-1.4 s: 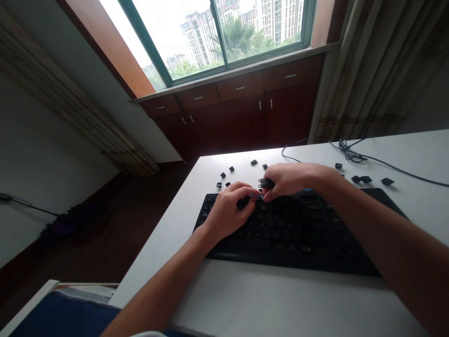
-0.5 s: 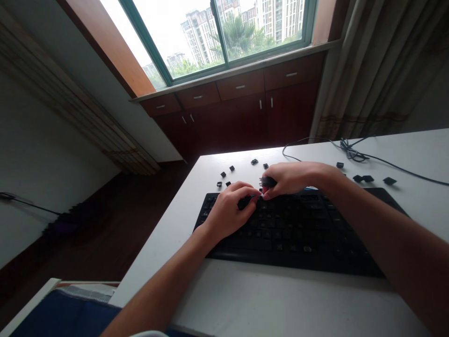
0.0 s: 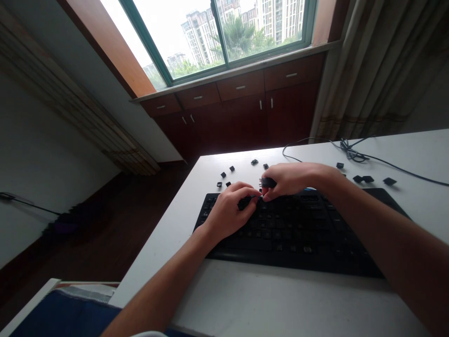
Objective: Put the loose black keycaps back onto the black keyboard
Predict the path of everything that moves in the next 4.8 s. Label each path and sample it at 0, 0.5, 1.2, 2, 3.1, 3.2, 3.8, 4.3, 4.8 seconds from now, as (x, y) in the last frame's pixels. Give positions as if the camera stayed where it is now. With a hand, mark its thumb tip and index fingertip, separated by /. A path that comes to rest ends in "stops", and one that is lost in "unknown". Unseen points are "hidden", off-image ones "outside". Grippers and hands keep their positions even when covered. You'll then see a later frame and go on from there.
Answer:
black pronged hand tool: (268, 183) (265, 173) (252, 174) (253, 175) (268, 176) (266, 175) (262, 177) (267, 171) (269, 162)
handful of black keycaps: (243, 203) (242, 202) (228, 192) hidden hidden hidden hidden hidden hidden
left hand: (255, 200)/(263, 196) (254, 197)/(261, 193) (242, 184)/(243, 175) (230, 180)/(232, 175) (230, 187)/(221, 188) (231, 188)/(222, 189) (253, 190)/(247, 194) (257, 184)/(256, 191) (248, 179)/(249, 181)
right hand: (267, 202)/(269, 194) (250, 194)/(268, 187) (230, 183)/(251, 192) (230, 182)/(253, 192) (257, 191)/(273, 188) (254, 190)/(274, 190) (254, 191)/(268, 193) (261, 184)/(273, 189) (263, 177)/(266, 176)

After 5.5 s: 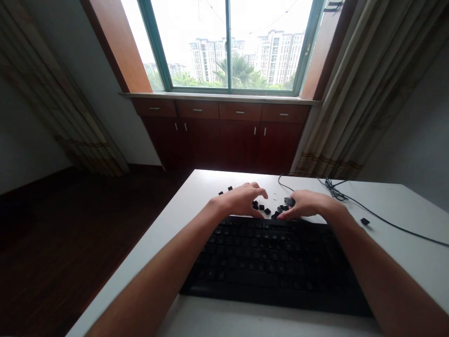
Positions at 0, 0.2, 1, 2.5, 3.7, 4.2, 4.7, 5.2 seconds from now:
black pronged hand tool: (290, 202) (282, 202) (310, 200) (301, 201) (282, 198) (289, 191) (296, 184) (290, 198)
black keycap: hidden hidden hidden hidden (275, 205) (278, 200) (277, 192) (275, 205)
left hand: (264, 219)/(269, 199) (267, 218)/(270, 200) (267, 219)/(266, 203) (268, 216)/(265, 202) (268, 216)/(272, 208) (272, 209)/(274, 197) (279, 199)/(276, 194) (276, 212)/(278, 206)
right hand: (279, 221)/(295, 217) (271, 217)/(288, 217) (304, 220)/(315, 215) (306, 220)/(303, 216) (278, 210)/(277, 205) (279, 203)/(280, 200) (284, 198)/(278, 196) (286, 222)/(281, 212)

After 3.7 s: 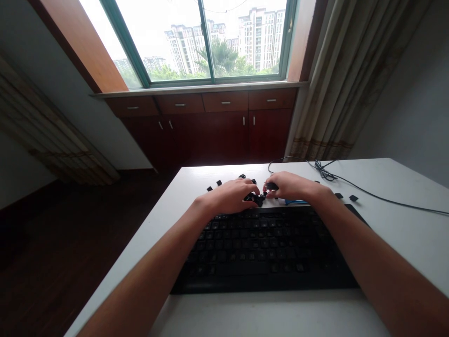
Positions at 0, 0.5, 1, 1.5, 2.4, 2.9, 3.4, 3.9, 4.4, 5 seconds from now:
black pronged hand tool: (272, 186) (277, 178) (280, 170) (277, 185) (280, 183) (282, 180) (280, 180) (278, 181) (278, 181) (336, 209)
black keycap: (265, 194) (267, 188) (262, 181) (261, 194) (260, 198) (260, 199) (263, 199) (263, 198) (263, 198) (284, 212)
black keycap: hidden hidden hidden hidden hidden (270, 194) (270, 194) (269, 195) (268, 195) (313, 207)
left hand: (257, 206)/(261, 197) (260, 198)/(262, 186) (265, 188)/(262, 182) (263, 201)/(265, 195) (261, 204)/(264, 199) (261, 205)/(263, 198) (266, 206)/(266, 199) (266, 205)/(266, 198) (265, 206)/(265, 199) (284, 216)/(289, 212)
right hand: (268, 198)/(267, 194) (267, 192)/(269, 188) (268, 186)/(265, 185) (274, 210)/(270, 201) (274, 200)/(274, 196) (276, 201)/(272, 194) (274, 201)/(269, 192) (272, 203)/(269, 194) (269, 199)/(270, 194) (322, 211)/(313, 205)

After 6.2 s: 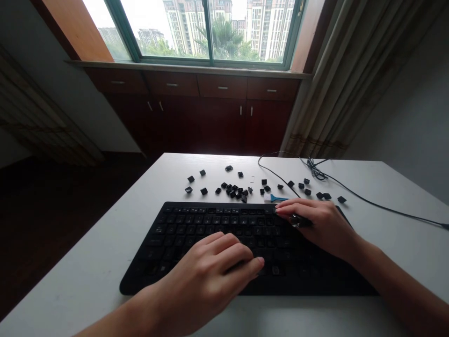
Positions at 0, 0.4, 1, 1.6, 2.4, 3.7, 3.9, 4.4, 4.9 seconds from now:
black pronged hand tool: (300, 221) (301, 217) (300, 221) (311, 219) (360, 182) (298, 191) (294, 198) (279, 241) (292, 224)
handful of black keycaps: hidden hidden hidden hidden hidden (232, 260) (229, 257) (214, 245) (215, 246)
black keycap: hidden hidden hidden hidden hidden (256, 251) (253, 248) (245, 234) (255, 219)
left hand: (250, 273)/(266, 265) (250, 271)/(266, 263) (251, 270)/(264, 263) (250, 270)/(265, 261) (248, 268)/(265, 261) (253, 255)/(264, 245) (250, 254)/(262, 242) (247, 240)/(255, 225) (247, 243)/(254, 218)
right hand: (299, 219)/(279, 215) (292, 217)/(277, 194) (300, 221)/(277, 214) (305, 218)/(286, 213) (327, 175)/(343, 202) (272, 186)/(288, 210) (267, 195)/(275, 216) (258, 241)/(248, 234) (270, 225)/(257, 218)

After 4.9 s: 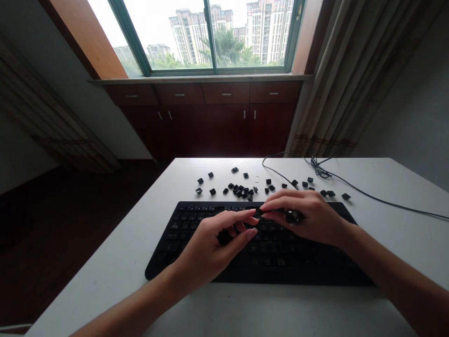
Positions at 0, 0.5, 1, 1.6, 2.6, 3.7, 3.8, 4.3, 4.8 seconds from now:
black pronged hand tool: (293, 216) (298, 203) (298, 202) (319, 178) (302, 175) (293, 182) (292, 181) (289, 187) (313, 178)
handful of black keycaps: (224, 237) (238, 251) (239, 253) (239, 253) (240, 257) stops
black keycap: (259, 213) (280, 208) (279, 208) (280, 209) (280, 209) hidden hidden hidden hidden
left hand: (252, 235)/(259, 213) (254, 246)/(266, 243) (254, 247)/(265, 246) (254, 247)/(265, 246) (254, 249)/(266, 248) stops
right hand: (273, 218)/(261, 212) (285, 213)/(280, 210) (284, 213)/(279, 209) (288, 174)/(309, 198) (290, 178)/(298, 166) (278, 177)/(286, 195) (275, 180)/(283, 198) (273, 186)/(278, 200) (290, 171)/(284, 175)

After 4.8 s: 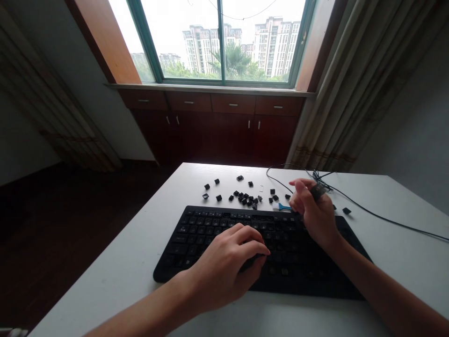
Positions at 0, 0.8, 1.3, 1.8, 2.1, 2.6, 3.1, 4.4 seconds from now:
black pronged hand tool: (317, 191) (281, 188) (278, 190) (276, 184) (271, 187) (263, 193) (263, 192) (268, 204)
handful of black keycaps: (248, 264) (247, 265) (247, 263) (233, 244) (220, 226) (221, 226) (217, 221) (234, 233)
black keycap: (271, 200) (271, 200) (272, 199) (262, 197) (249, 200) (246, 212) (243, 207) (265, 217)
left hand: (262, 257)/(271, 257) (260, 260)/(270, 258) (260, 257)/(271, 256) (254, 239)/(262, 225) (245, 221)/(243, 202) (244, 219)/(248, 208) (241, 213)/(244, 205) (245, 228)/(252, 222)
right hand: (297, 184)/(290, 187) (277, 200)/(275, 196) (272, 203)/(273, 198) (261, 196)/(260, 197) (255, 198)/(245, 199) (250, 208)/(241, 211) (247, 210)/(242, 203) (268, 219)/(265, 216)

